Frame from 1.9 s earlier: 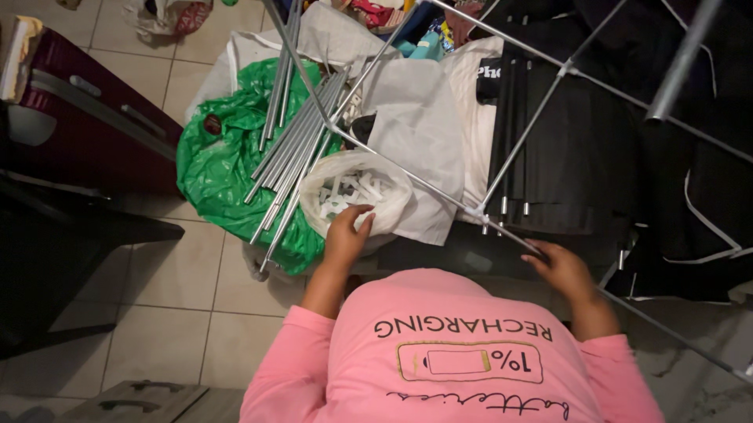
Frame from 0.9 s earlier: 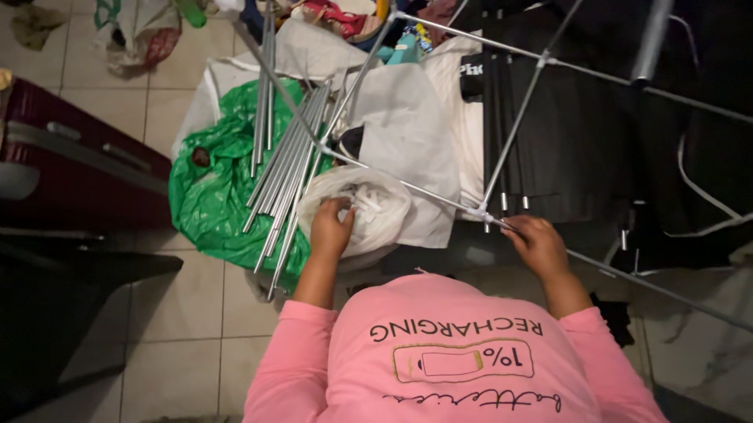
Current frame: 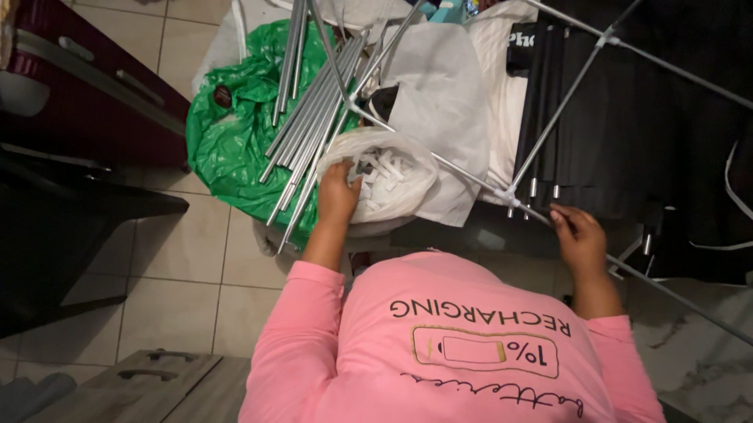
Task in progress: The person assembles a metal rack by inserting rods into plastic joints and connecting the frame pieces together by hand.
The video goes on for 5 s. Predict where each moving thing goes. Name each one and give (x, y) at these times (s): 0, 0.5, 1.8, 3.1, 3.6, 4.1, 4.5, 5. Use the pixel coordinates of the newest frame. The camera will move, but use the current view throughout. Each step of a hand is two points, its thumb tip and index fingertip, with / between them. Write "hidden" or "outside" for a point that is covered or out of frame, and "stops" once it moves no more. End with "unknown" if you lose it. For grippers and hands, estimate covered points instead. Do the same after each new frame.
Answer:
silver metal rod: hidden hidden hidden hidden (311, 103) (306, 103) (270, 147) (491, 161)
left hand: (359, 180)/(351, 164) (364, 171)/(357, 161) (355, 176)/(349, 166) (300, 167)/(292, 159) (278, 148)/(276, 147) (280, 156)/(273, 152) (286, 217)/(295, 212) (479, 233)/(482, 228)
right hand: (552, 217)/(555, 209) (549, 223)/(552, 214) (541, 233)/(551, 218) (539, 223)/(547, 215) (540, 226)/(546, 217) (539, 228)/(547, 219) (548, 223)/(551, 211) (544, 240)/(548, 200)

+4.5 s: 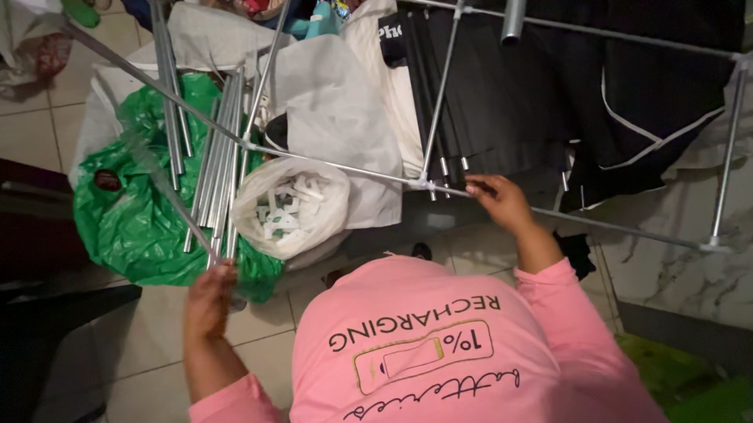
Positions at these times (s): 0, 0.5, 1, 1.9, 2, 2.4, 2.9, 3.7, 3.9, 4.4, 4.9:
silver metal rod: (179, 206) (398, 151) (549, 115) (503, 116) (503, 126) (452, 180) (485, 155) (472, 168) (478, 170) (478, 155) (467, 172)
metal rack frame with white joints: (441, 94) (460, 104) (451, 98) (440, 101) (437, 100) (437, 101) (441, 95) (443, 100) (441, 101) (437, 94) (434, 99)
left hand: (221, 268)/(230, 259) (411, 221)/(413, 215) (404, 178)/(417, 182) (417, 180)/(430, 180) (416, 180)/(429, 181) (413, 184)/(422, 194) (413, 176)/(423, 178) (415, 171)/(428, 177) (414, 175)/(429, 178) (409, 176)/(425, 175) (409, 178)/(426, 178)
right hand: (468, 191)/(469, 178) (466, 209)/(459, 171) (506, 161)/(496, 174) (436, 151)/(446, 180) (433, 158)/(442, 185) (408, 187)/(415, 206) (429, 163)/(429, 185) (458, 160)/(478, 181) (468, 168)/(483, 184) (469, 132)/(471, 159) (445, 182)/(466, 191)

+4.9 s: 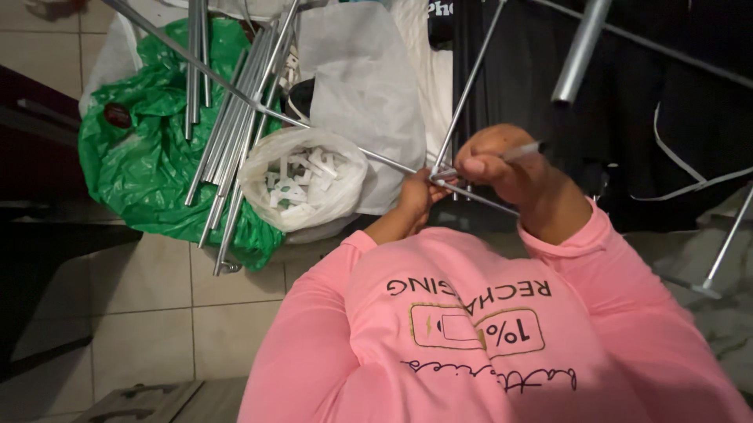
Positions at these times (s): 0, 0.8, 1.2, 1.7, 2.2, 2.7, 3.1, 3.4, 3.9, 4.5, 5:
silver metal rod: (494, 161) (499, 147) (493, 148) (515, 151) (524, 155) (520, 155) (517, 153) (516, 154) (519, 166) stops
left hand: (427, 167)/(444, 170) (430, 161)/(446, 166) (432, 159)/(448, 168) (386, 181)/(392, 184) (308, 180)/(306, 170) (321, 183)/(322, 170) (327, 175)/(331, 162) (310, 162)/(312, 149) (290, 164)/(299, 149) (302, 161)/(298, 151) (286, 172)/(279, 154)
right hand: (472, 165)/(491, 180) (492, 123)/(498, 150) (480, 136)/(488, 150) (481, 154)/(492, 153) (477, 160)/(488, 156) (472, 182)/(491, 159) (471, 189)/(491, 169) (471, 192)/(487, 173) (457, 208)/(480, 202) (411, 231)/(420, 216) (375, 213)/(377, 203)

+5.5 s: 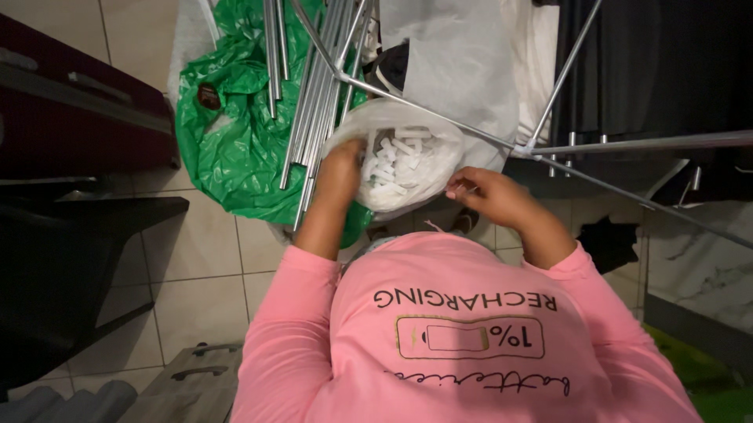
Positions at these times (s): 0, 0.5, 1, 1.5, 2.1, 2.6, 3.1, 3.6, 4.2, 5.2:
white plastic connector: hidden hidden hidden hidden hidden hidden (377, 169) (370, 172) (475, 155) (737, 154)
left hand: (356, 156)/(364, 142) (362, 163)/(360, 149) (374, 163)/(378, 153) (353, 139)/(357, 127) (363, 150)/(355, 132) (373, 163)/(373, 151) (374, 197)/(373, 182) (360, 192)/(358, 179) (470, 175)/(470, 146) (725, 183)/outside
right hand: (452, 197)/(451, 186) (448, 203)/(449, 191) (449, 202)/(449, 193) (420, 186)/(421, 174) (419, 183)/(416, 159) (409, 151)/(410, 133) (396, 195)/(388, 175) (398, 195)/(394, 182) (515, 190)/(521, 168) (651, 182)/(678, 134)

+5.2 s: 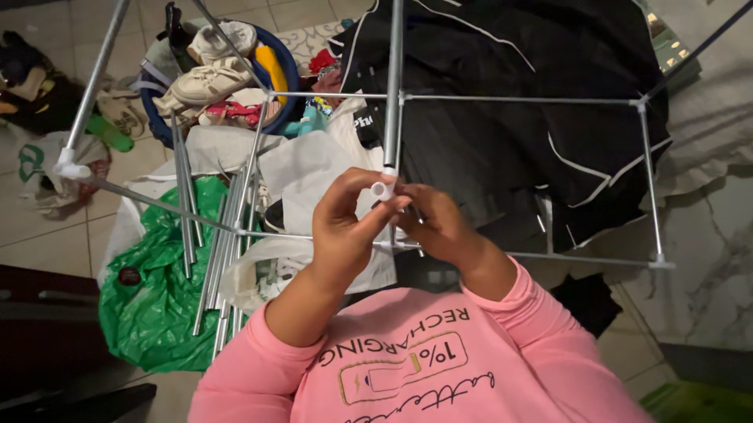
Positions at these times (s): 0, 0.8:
left hand: (396, 205)/(387, 185) (413, 212)/(392, 188)
right hand: (394, 218)/(389, 186) (432, 175)/(422, 157)

